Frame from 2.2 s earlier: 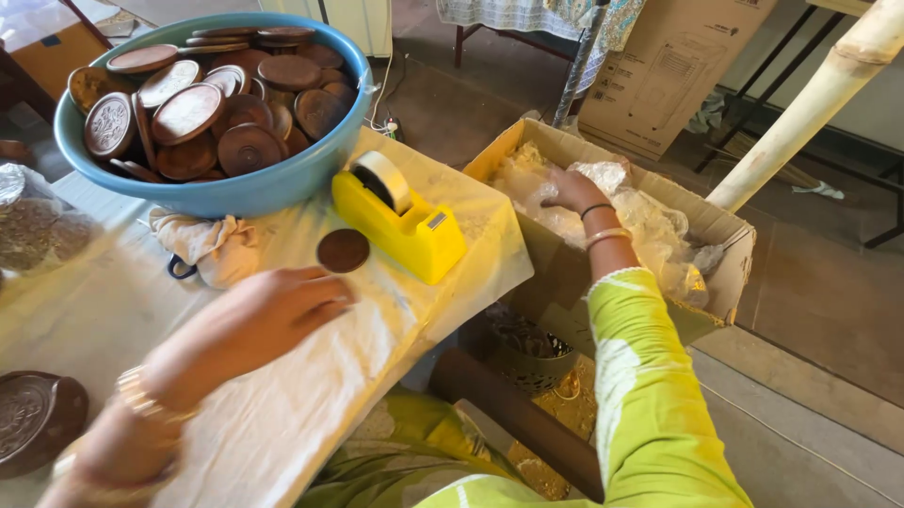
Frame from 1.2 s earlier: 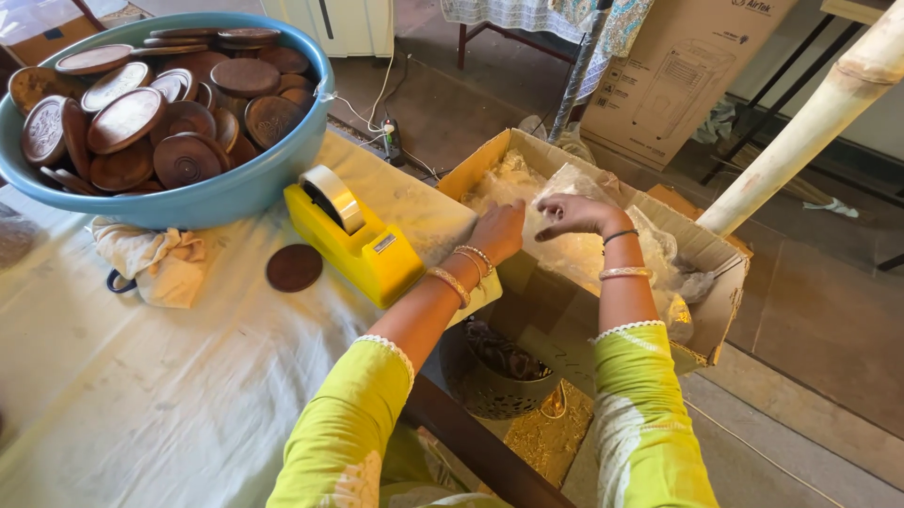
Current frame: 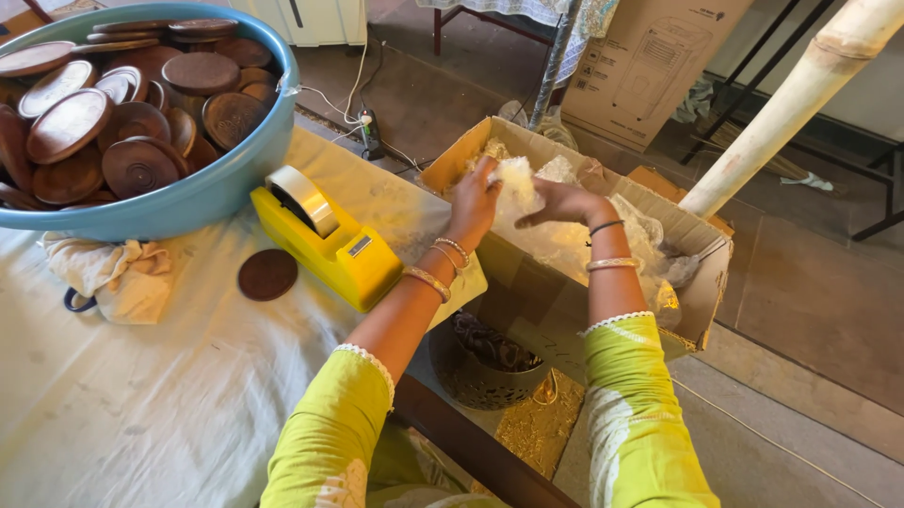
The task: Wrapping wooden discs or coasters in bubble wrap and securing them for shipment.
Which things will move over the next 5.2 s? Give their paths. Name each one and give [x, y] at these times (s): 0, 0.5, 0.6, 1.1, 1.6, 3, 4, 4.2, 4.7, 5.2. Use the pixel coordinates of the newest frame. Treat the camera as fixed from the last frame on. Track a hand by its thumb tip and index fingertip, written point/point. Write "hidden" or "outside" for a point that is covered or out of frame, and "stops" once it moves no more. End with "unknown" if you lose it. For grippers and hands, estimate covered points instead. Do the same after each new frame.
clear bubble wrap sheet: [517, 195] [507, 198] [507, 201] [492, 185] [228, 278] outside outside outside outside outside
left hand: [504, 185]/[500, 168] [492, 178]/[484, 178] [494, 177]/[487, 178] [470, 134]/[462, 145] [200, 251]/[219, 244] outside outside outside outside outside
right hand: [519, 217]/[523, 175] [514, 219]/[518, 183] [511, 234]/[520, 191] [517, 223]/[513, 191] [528, 180]/[523, 183] outside outside outside outside outside

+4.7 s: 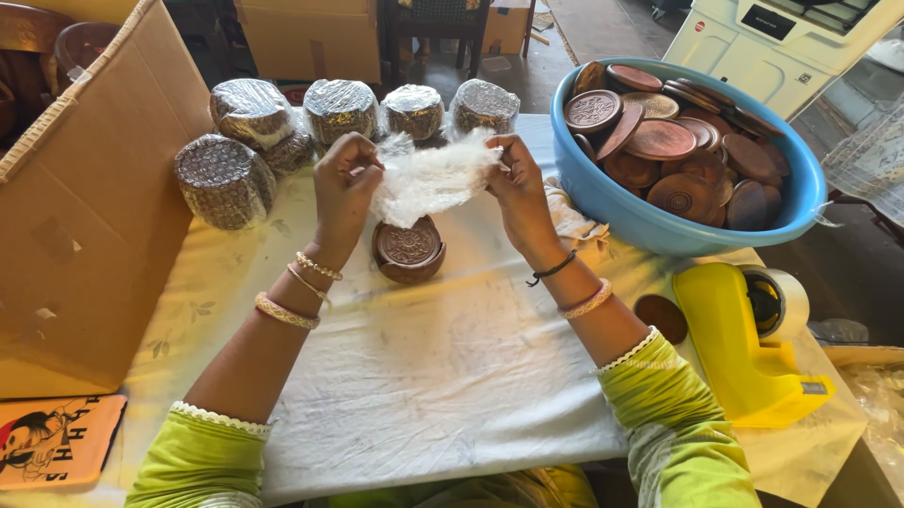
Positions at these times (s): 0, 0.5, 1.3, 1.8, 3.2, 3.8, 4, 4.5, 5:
clear bubble wrap sheet: [431, 176] [423, 215] [448, 239] [503, 254] [413, 195] [416, 206] [433, 209] [450, 245] [451, 246]
left hand: [381, 172]/[384, 164] [415, 173]/[407, 165] [450, 225]/[454, 221] [499, 263]/[488, 256] [359, 151]/[356, 140] [366, 159]/[382, 142] [401, 172]/[410, 153] [456, 206]/[448, 197] [449, 204]/[438, 203]
right hand: [483, 169]/[486, 148] [465, 198]/[464, 173] [473, 171]/[476, 177] [528, 143]/[527, 152] [501, 175]/[498, 170] [533, 162]/[525, 150] [510, 165]/[503, 154] [461, 191]/[465, 181] [465, 194]/[456, 183]

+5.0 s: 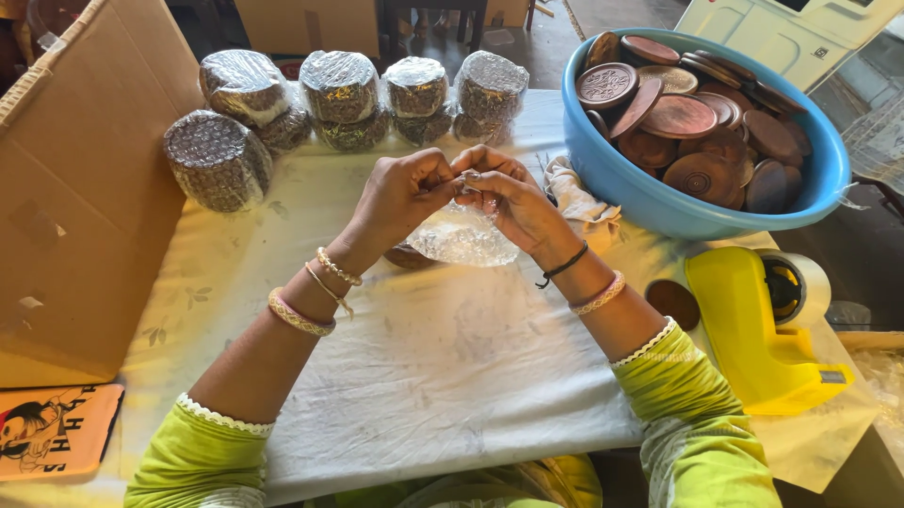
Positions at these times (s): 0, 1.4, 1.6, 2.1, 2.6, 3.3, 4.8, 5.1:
clear bubble wrap sheet: [456, 230] [440, 212] [443, 210] [448, 205] [446, 203] [442, 208] [456, 210] [446, 203]
left hand: [455, 186]/[443, 185] [421, 153]/[412, 160] [434, 173]/[419, 180] [424, 156]/[420, 156] [412, 148]/[409, 140] [434, 182]/[438, 164] [450, 182]/[445, 186] [422, 166]/[423, 172]
right hand: [471, 176]/[462, 164] [461, 190]/[456, 187] [470, 174]/[465, 165] [460, 176]/[459, 163] [461, 174]/[462, 159] [474, 168]/[472, 154] [503, 142]/[509, 131] [511, 137]/[509, 126]

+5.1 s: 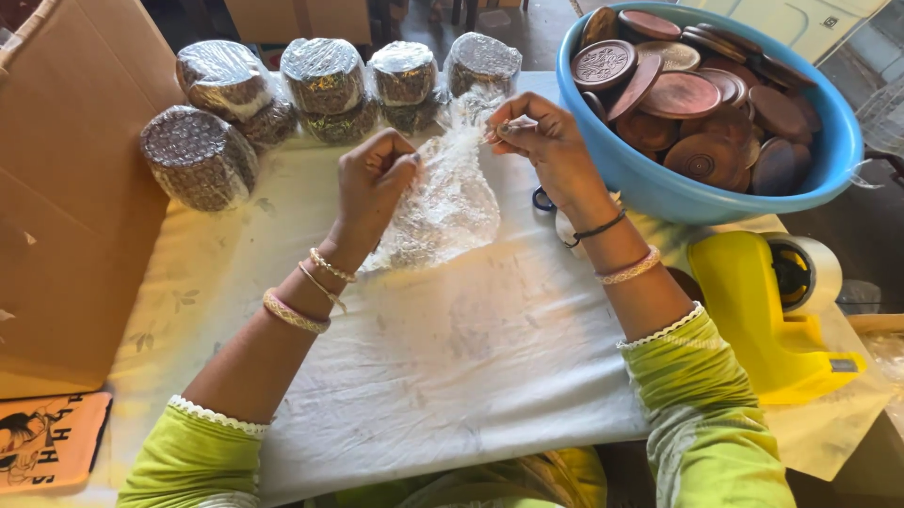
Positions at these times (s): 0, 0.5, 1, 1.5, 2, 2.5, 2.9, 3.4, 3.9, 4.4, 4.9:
clear bubble wrap sheet: [441, 198] [424, 180] [413, 176] [410, 181] [401, 180] [208, 168] [312, 201] [356, 218] [391, 175] [408, 202] [411, 227]
left hand: [415, 161]/[415, 167] [372, 133]/[373, 137] [353, 126]/[355, 128] [346, 123]/[352, 126] [334, 122]/[338, 126] [326, 113]/[330, 103] [376, 149]/[366, 124] [422, 168]/[393, 141] [329, 95]/[330, 99] [399, 115]/[389, 109] [440, 155]/[441, 146]
right hand: [504, 127]/[502, 116] [538, 99]/[527, 97] [538, 94]/[529, 93] [554, 94]/[538, 96] [593, 81]/[575, 55] [621, 41]/[611, 58] [491, 124]/[465, 150] [418, 199]/[411, 180] [485, 147]/[469, 160] [481, 166]/[475, 175] [448, 168]/[460, 107]

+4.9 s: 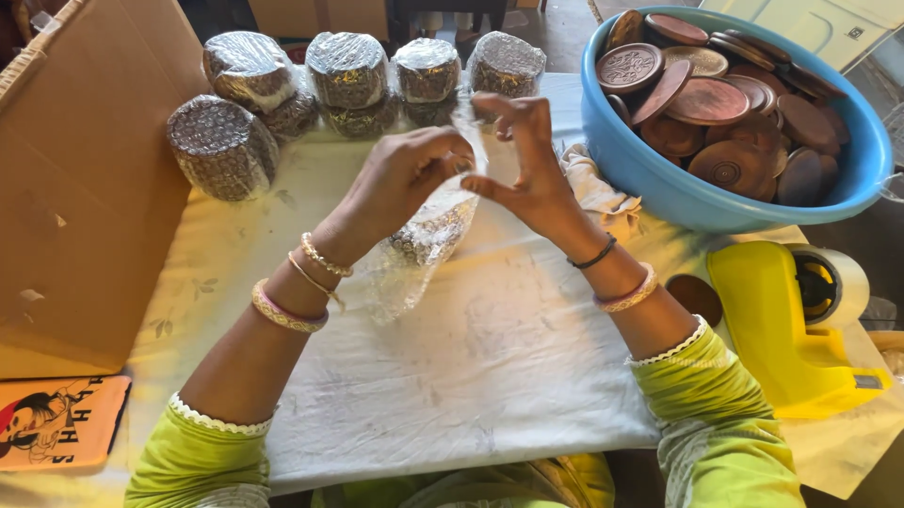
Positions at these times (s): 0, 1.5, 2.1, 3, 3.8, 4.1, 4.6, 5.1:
clear bubble wrap sheet: [428, 233] [439, 242] [461, 229] [450, 232] [428, 235] [437, 222] [436, 226] [411, 228]
left hand: [460, 162]/[462, 153] [481, 187]/[444, 193] [455, 160]/[454, 152] [462, 165]/[451, 154] [455, 171]/[447, 173] [448, 169]/[442, 153] [470, 182]/[453, 157] [447, 158]/[447, 140]
right hand: [468, 175]/[482, 115] [477, 149]/[486, 150] [511, 156]/[508, 134] [495, 164]/[494, 152] [474, 191]/[476, 163] [481, 179]/[484, 162] [483, 176]/[483, 166] [479, 210]/[473, 158]

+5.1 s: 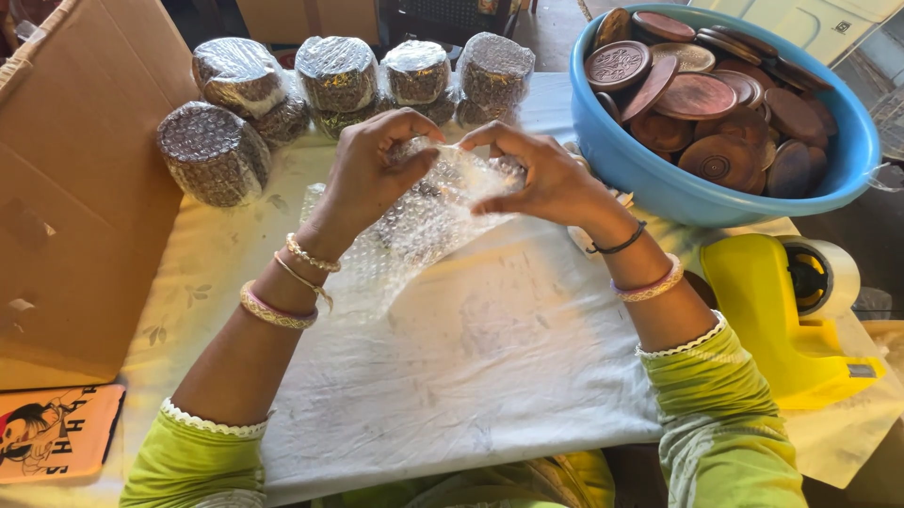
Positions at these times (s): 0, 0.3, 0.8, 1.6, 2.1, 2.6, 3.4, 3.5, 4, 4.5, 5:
clear bubble wrap sheet: [405, 226] [435, 237] [440, 252] [450, 253] [441, 255] [447, 257] [459, 259] [467, 262] [460, 274] [461, 272] [454, 264]
left hand: [440, 155]/[439, 138] [448, 161]/[443, 156] [459, 161]/[457, 157] [457, 162]/[451, 159] [450, 143]/[442, 143] [444, 145]/[438, 147] [477, 189]/[463, 144] [483, 196]/[469, 153] [485, 210]/[475, 180] [478, 205]/[473, 180] [470, 200]/[471, 167]
right hand: [473, 206]/[466, 154] [507, 127]/[496, 143] [492, 143]/[489, 150] [489, 159]/[500, 156] [467, 189]/[477, 178] [471, 206]/[469, 180] [483, 146]/[498, 129] [494, 145]/[503, 131] [499, 143]/[500, 137] [537, 117]/[529, 120] [589, 84]/[591, 101]

